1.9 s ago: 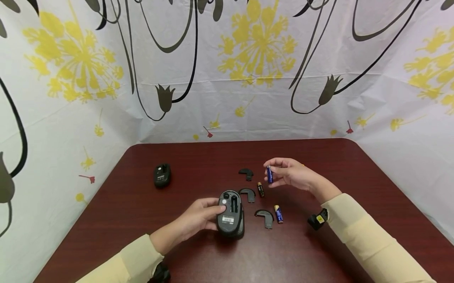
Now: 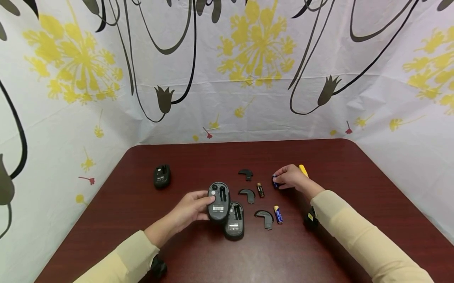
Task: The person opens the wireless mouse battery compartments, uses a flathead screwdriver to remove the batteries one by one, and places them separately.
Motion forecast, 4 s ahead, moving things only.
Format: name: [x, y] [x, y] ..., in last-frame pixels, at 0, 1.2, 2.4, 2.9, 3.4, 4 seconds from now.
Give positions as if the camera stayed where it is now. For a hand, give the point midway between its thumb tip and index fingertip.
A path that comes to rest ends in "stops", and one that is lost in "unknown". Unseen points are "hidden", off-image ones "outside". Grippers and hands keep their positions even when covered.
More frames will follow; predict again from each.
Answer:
black wireless mouse: [219, 201] [202, 182] stops
left hand: [219, 196] [200, 175] stops

